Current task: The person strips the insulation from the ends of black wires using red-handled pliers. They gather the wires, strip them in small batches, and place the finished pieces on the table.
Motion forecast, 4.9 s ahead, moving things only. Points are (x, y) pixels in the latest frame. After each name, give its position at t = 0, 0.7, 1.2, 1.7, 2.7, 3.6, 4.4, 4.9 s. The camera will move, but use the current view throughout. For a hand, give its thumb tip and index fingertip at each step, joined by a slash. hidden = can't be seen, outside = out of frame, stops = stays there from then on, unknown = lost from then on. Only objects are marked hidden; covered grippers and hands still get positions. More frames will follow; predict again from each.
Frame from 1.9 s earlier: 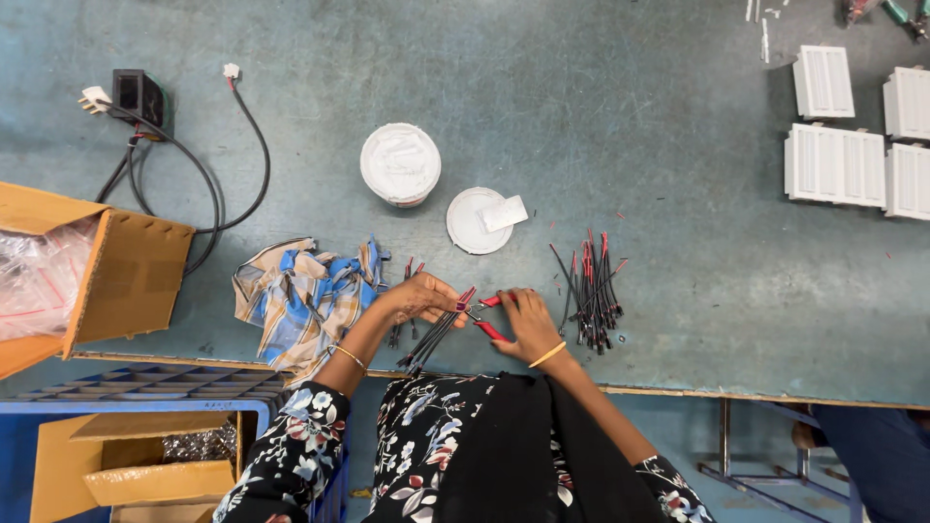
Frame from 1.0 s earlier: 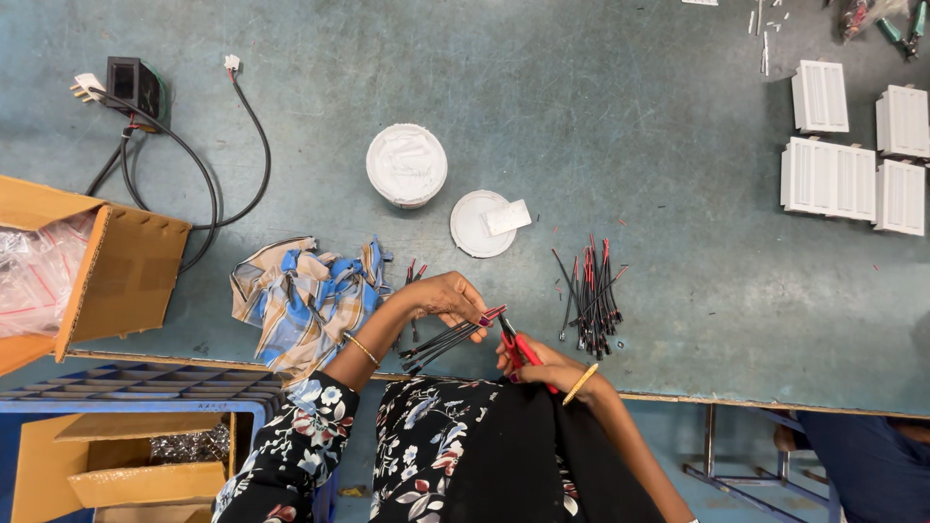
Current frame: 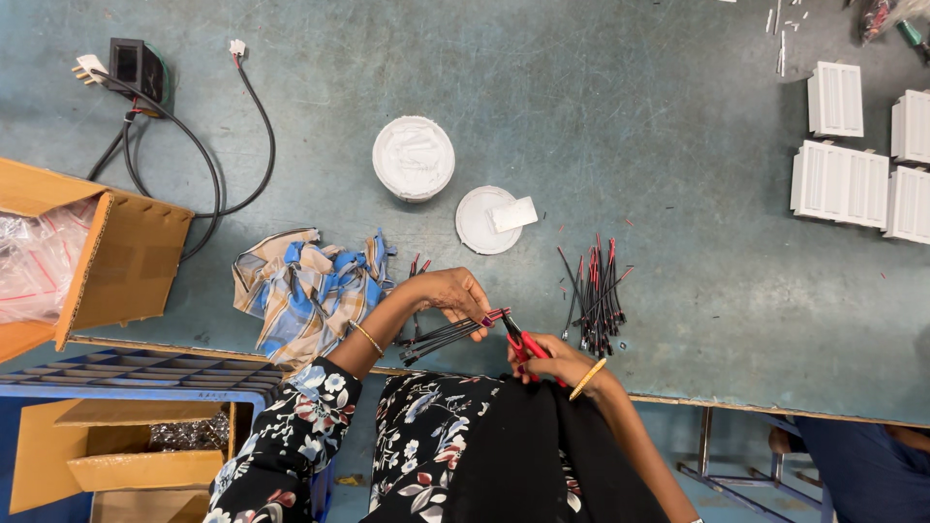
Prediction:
red-handled pliers: (519, 340) (520, 340) (522, 338) (520, 338) (494, 335) (488, 337) (501, 328) (520, 324)
bunch of black wires with red tips: (448, 336) (448, 334) (449, 333) (449, 333) (432, 323) (431, 324) (430, 324) (406, 298)
left hand: (482, 323)/(487, 322) (482, 321)/(487, 320) (483, 321)/(488, 320) (483, 321)/(488, 320) (471, 314)/(474, 316) (464, 316)/(468, 319) (467, 313)/(471, 316) (423, 263)/(422, 263)
right hand: (526, 369)/(513, 362) (526, 368)/(514, 361) (525, 364)/(516, 361) (520, 363)/(516, 361) (479, 341)/(484, 347) (472, 341)/(483, 350) (483, 333)/(488, 345) (501, 329)/(502, 337)

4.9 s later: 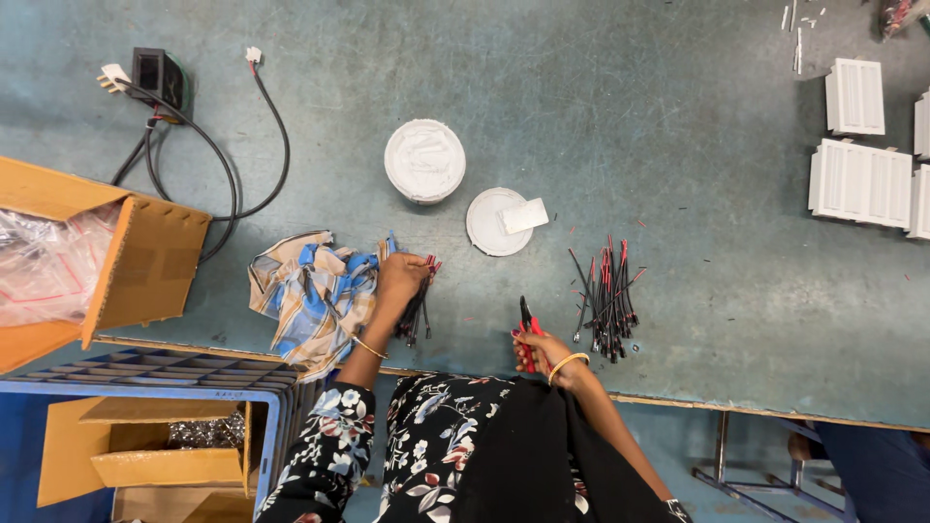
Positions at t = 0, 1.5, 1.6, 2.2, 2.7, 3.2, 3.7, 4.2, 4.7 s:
red-handled pliers: (529, 324) (512, 297) stops
bunch of black wires with red tips: hidden hidden hidden hidden (520, 303) (511, 326) (543, 319) (552, 314) (547, 305)
left hand: (434, 264)/(433, 264) (458, 399)/(448, 398) (420, 394)/(408, 394) (518, 266)/(529, 274) (523, 263)/(537, 268) (520, 282)/(535, 289) (552, 297)/(565, 302) (561, 306)/(574, 299) (542, 281)/(556, 276)
right hand: (511, 331)/(512, 339) (579, 309)/(590, 313) (582, 309)/(591, 315) (574, 306)/(585, 318) (558, 324)/(570, 326) (554, 326)/(556, 333) (545, 339)/(537, 339) (566, 313)/(556, 314) (562, 326)/(553, 329)

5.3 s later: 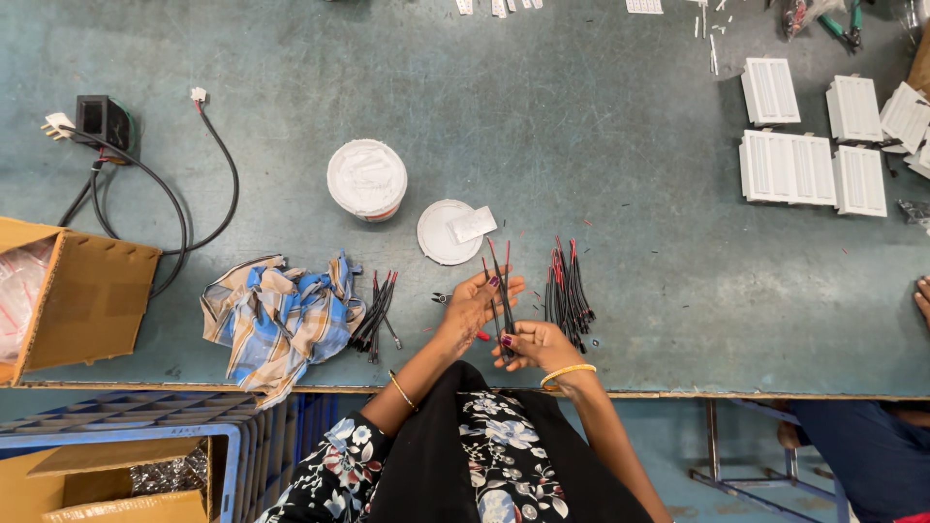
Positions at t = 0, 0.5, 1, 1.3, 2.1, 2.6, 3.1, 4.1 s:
bunch of black wires with red tips: (501, 305) (503, 289) (498, 286) (495, 285) (496, 283) stops

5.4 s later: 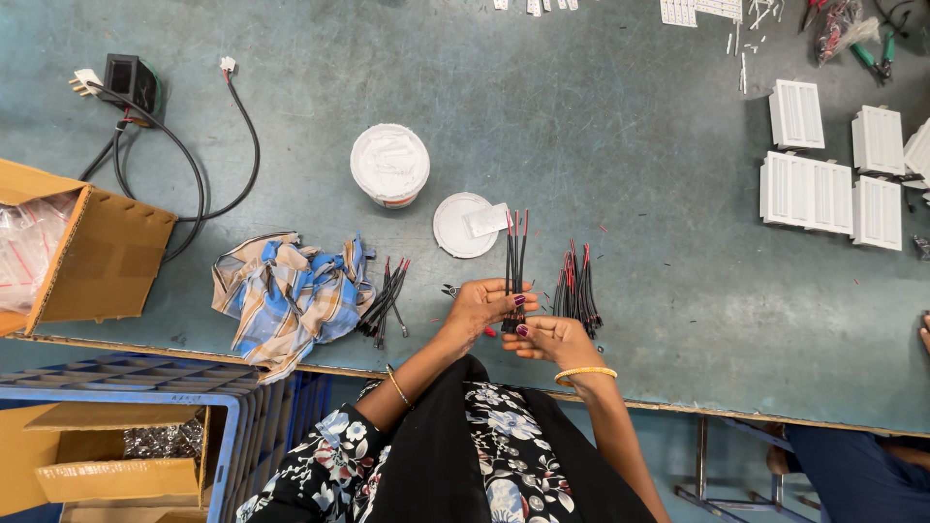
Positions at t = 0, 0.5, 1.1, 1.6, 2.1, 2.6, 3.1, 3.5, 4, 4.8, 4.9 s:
bunch of black wires with red tips: (516, 275) (523, 277) (524, 274) (525, 279) (528, 279) (529, 283) (536, 323) stops
left hand: (519, 295)/(529, 286) (525, 299)/(534, 288) (525, 297)/(536, 286) (526, 302)/(537, 291) (529, 303)/(540, 292) (527, 309)/(538, 299) (525, 343)/(540, 338) (521, 348)/(535, 343) stops
right hand: (526, 325)/(512, 329) (527, 328)/(515, 335) (535, 331)/(523, 334) (537, 335)/(527, 333) (538, 334)/(529, 334) (542, 330)/(532, 334) (551, 311)/(541, 304) (562, 305)/(554, 299) (570, 302)/(563, 300) (582, 300)/(572, 291) (583, 300)/(573, 292)

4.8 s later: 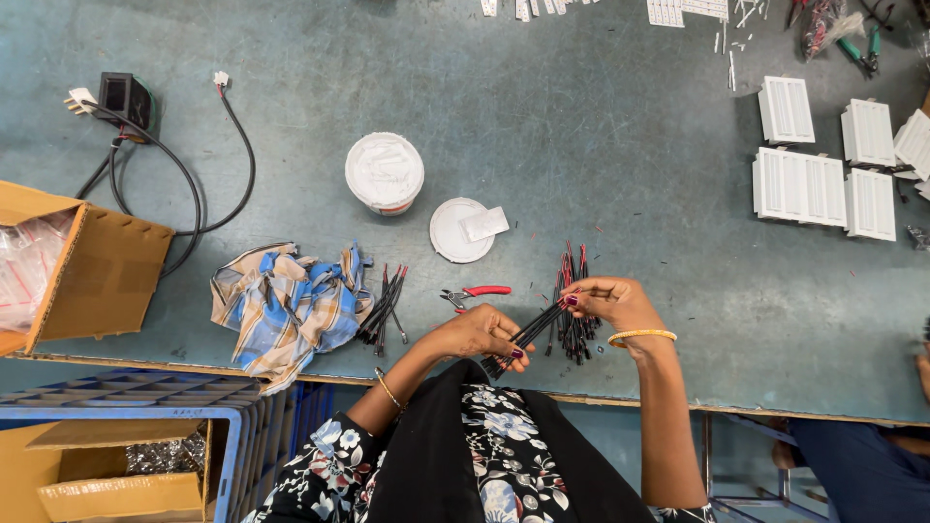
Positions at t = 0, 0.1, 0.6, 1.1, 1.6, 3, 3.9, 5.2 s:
red-handled pliers: (471, 298) (471, 298) (471, 298) (471, 298) (472, 312) (505, 352) (513, 361) (545, 374)
bunch of black wires with red tips: (532, 330) (532, 330) (518, 330) (473, 313) (425, 334) (435, 356) (439, 357) (452, 355)
left hand: (515, 352)/(530, 349) (517, 352)/(530, 348) (537, 310)/(547, 306) (504, 288)/(510, 291) (453, 310)/(456, 318) (467, 334)/(473, 341) (471, 341)/(477, 347) (489, 342)/(494, 349)
right hand: (577, 299)/(566, 290) (577, 299)/(567, 291) (571, 294)/(562, 287) (527, 293)/(528, 265) (468, 330)/(480, 278) (510, 372)/(493, 368) (497, 371)/(497, 381) (500, 371)/(505, 374)

